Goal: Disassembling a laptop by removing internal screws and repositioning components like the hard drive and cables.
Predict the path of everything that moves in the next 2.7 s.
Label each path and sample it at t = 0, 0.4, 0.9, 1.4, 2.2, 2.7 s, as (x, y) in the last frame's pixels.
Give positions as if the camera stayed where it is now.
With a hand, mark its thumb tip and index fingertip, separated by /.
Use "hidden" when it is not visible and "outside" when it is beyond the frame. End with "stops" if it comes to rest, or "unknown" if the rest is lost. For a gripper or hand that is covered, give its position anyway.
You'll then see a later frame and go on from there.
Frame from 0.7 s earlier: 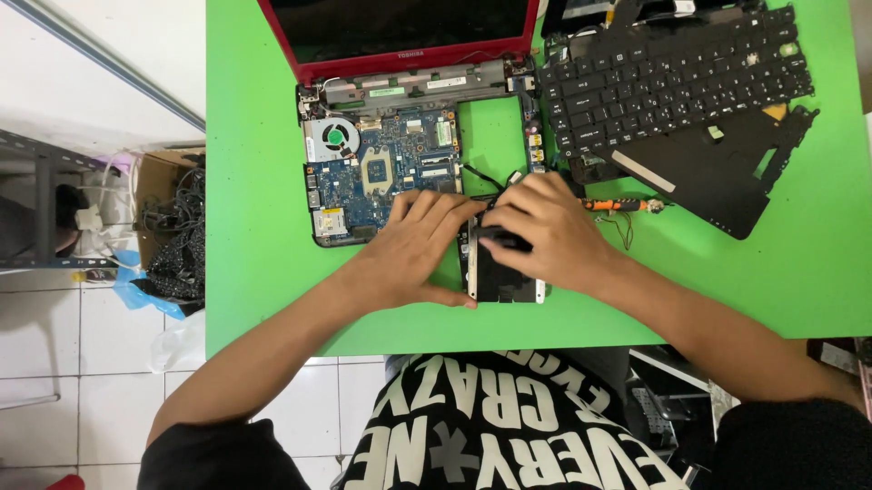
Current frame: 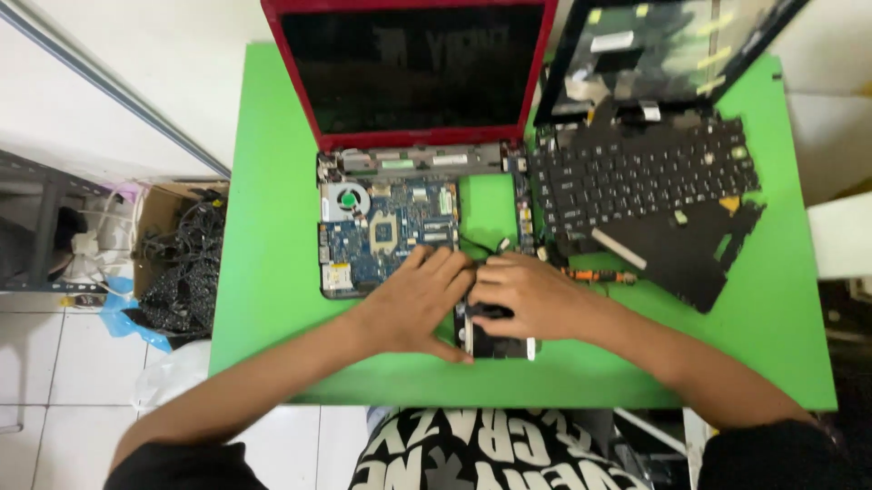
right hand: (472, 320)/(476, 307) (472, 320)/(474, 306) (471, 314)/(478, 306) stops

